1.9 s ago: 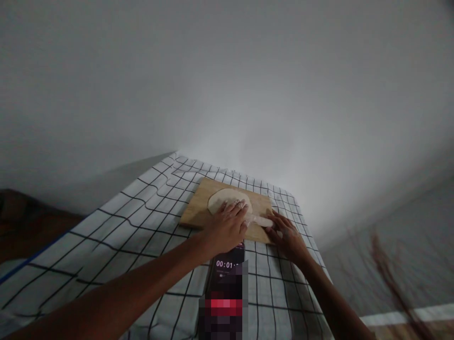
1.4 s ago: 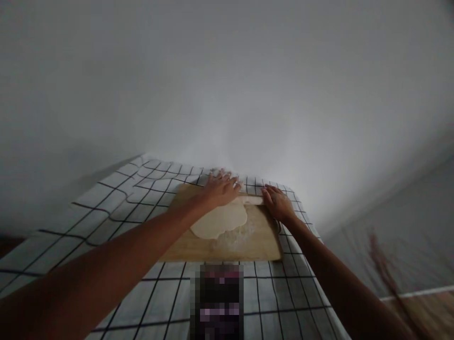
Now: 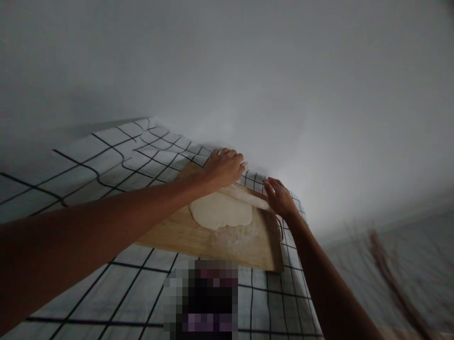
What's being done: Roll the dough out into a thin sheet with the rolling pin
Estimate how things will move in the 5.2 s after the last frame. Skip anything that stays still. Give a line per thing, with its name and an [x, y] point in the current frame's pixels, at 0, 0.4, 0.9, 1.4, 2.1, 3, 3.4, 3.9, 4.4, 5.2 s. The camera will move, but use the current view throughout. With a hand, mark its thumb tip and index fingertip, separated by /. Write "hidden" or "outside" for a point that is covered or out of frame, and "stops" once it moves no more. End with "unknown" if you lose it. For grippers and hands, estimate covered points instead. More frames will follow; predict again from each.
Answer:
wooden rolling pin: [245, 196] [245, 225] [240, 216] [249, 196] [250, 226] [261, 192] [262, 190] [255, 191] stops
left hand: [247, 166]/[243, 166] [238, 214]/[243, 198] [241, 204]/[245, 193] [249, 168]/[246, 170] [249, 207]/[251, 211] [244, 209]/[251, 205] [242, 207]/[249, 202] stops
right hand: [267, 184]/[262, 184] [267, 238]/[259, 220] [269, 218]/[265, 211] [265, 184]/[265, 195] [276, 243]/[275, 238] [256, 217]/[251, 215] [258, 215]/[255, 220] [256, 214]/[255, 219] [255, 214]/[252, 216] [256, 215]/[253, 214]

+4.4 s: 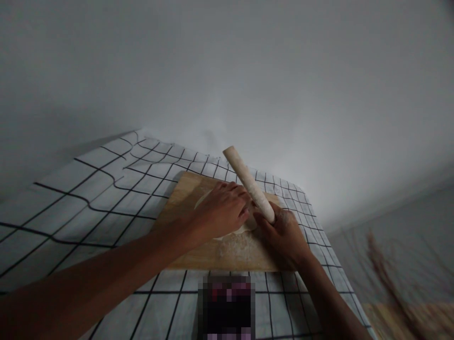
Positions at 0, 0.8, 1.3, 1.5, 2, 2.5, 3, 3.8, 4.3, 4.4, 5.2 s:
wooden rolling pin: [253, 190] [255, 191] [261, 192] [253, 190] [254, 189] [273, 187] [261, 189] [260, 187] [252, 188] [254, 190] [291, 187]
left hand: [247, 210]/[249, 204] [246, 210]/[249, 204] [246, 211]/[249, 200] [246, 210]/[251, 196] [246, 210]/[249, 197] [247, 209]/[252, 187] [246, 209]/[250, 193] stops
right hand: [259, 215]/[257, 216] [261, 216]/[257, 214] [262, 215]/[258, 217] [259, 216]/[261, 222] [259, 214]/[256, 216] [267, 210]/[261, 201] [264, 212]/[260, 215] [263, 212]/[258, 212] [260, 214]/[256, 216] [261, 213]/[258, 215] [280, 206]/[270, 204]

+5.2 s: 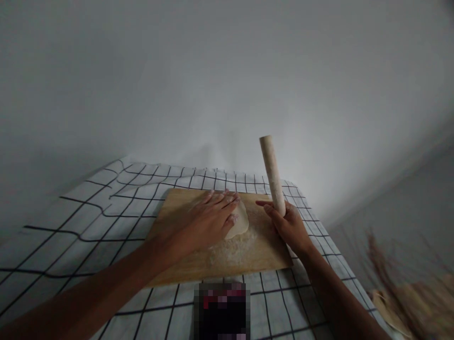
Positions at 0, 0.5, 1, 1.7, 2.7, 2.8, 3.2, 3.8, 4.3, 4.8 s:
wooden rolling pin: [275, 185] [311, 182] [293, 186] [289, 187] [291, 186] [291, 187] [291, 187] [270, 222] [266, 208] [281, 224]
left hand: [234, 215]/[240, 200] [236, 221]/[246, 204] [209, 207]/[211, 202] [233, 206]/[222, 203] [226, 224]/[230, 204] [225, 228]/[231, 207] [242, 232]/[252, 217] [235, 184]/[239, 172] [260, 189]/[256, 180] [272, 216]/[271, 203]
right hand: [267, 205]/[260, 204] [292, 193]/[282, 202] [283, 203]/[279, 208] [282, 204]/[278, 210] [282, 203]/[278, 208] [283, 203]/[278, 208] [283, 203]/[278, 208] [284, 230]/[298, 237] [284, 194]/[288, 208] [306, 221]/[314, 239]

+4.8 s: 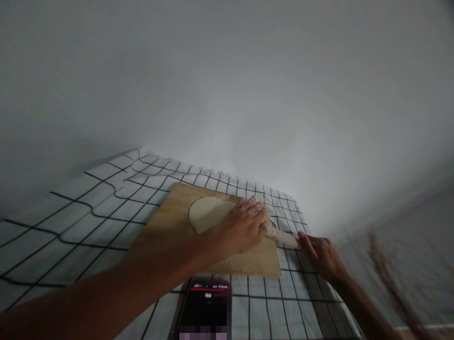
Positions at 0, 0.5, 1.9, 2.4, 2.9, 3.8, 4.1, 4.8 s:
wooden rolling pin: [275, 234] [253, 225] [247, 227] [251, 250] [227, 215] [231, 237] [232, 211] [233, 225]
left hand: [268, 224]/[269, 211] [247, 211]/[246, 199] [235, 207]/[239, 195] [234, 251]/[240, 227] [226, 191]/[227, 182] [222, 228]/[227, 210] [227, 187]/[228, 181] [223, 215]/[230, 202]
right hand: [301, 236]/[307, 255] [285, 219]/[281, 228] [272, 220]/[266, 212] [270, 263]/[270, 248] [253, 208]/[249, 202] [257, 246]/[252, 224] [256, 201]/[254, 195] [257, 234]/[253, 224]

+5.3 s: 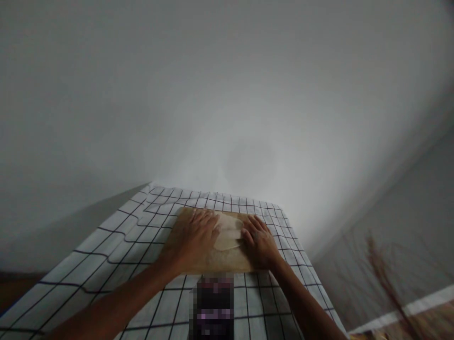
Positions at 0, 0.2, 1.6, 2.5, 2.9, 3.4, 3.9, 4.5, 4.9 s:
wooden rolling pin: [226, 233] [225, 221] [244, 241] [244, 233] [243, 242] [229, 219] [228, 227] [259, 204] [256, 212]
left hand: [217, 228]/[220, 219] [218, 204]/[217, 204] [232, 238]/[238, 226] [238, 226]/[239, 217] [234, 244]/[238, 232] [224, 207]/[224, 204] [224, 220]/[226, 212] [213, 215]/[213, 216] [219, 220]/[219, 215]
right hand: [244, 232]/[242, 223] [241, 209]/[239, 209] [263, 244]/[260, 236] [263, 236]/[257, 229] [261, 252]/[260, 242] [245, 213]/[244, 212] [243, 230]/[241, 222] [254, 215]/[257, 222] [252, 220]/[250, 225]

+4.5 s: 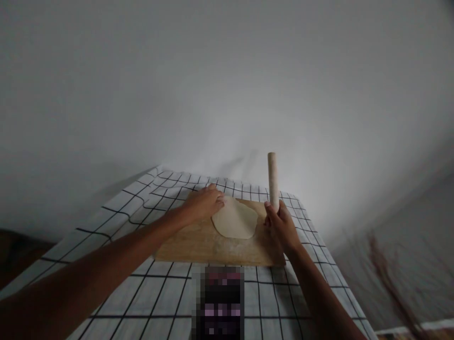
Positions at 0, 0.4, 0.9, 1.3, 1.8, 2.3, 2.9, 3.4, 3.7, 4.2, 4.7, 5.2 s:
wooden rolling pin: [274, 191] [270, 199] [276, 199] [290, 200] [290, 198] [259, 209] [252, 219] [255, 221] [253, 231] [248, 237] [249, 214] [248, 226]
flat sheet of dough: [235, 218] [235, 224] [235, 225] [236, 182] [232, 218] stops
left hand: [222, 201]/[222, 202] [228, 206]/[228, 202] [238, 213]/[234, 209] [230, 197]/[240, 193] [232, 221]/[241, 208] [217, 191]/[226, 185] [245, 202]/[247, 195] [247, 208]/[252, 198] [245, 221]/[251, 208] [237, 234]/[245, 219] [243, 194]/[242, 189] [240, 214]/[243, 203]
right hand: [269, 203]/[271, 211] [266, 208]/[262, 214] [270, 206]/[265, 214] [283, 202]/[276, 211] [282, 203]/[278, 211] [272, 221]/[275, 227] [275, 212]/[274, 213] [280, 222]/[273, 217] [279, 239]/[274, 235] [270, 248]/[273, 240] [268, 204]/[264, 201] [266, 235]/[263, 227]

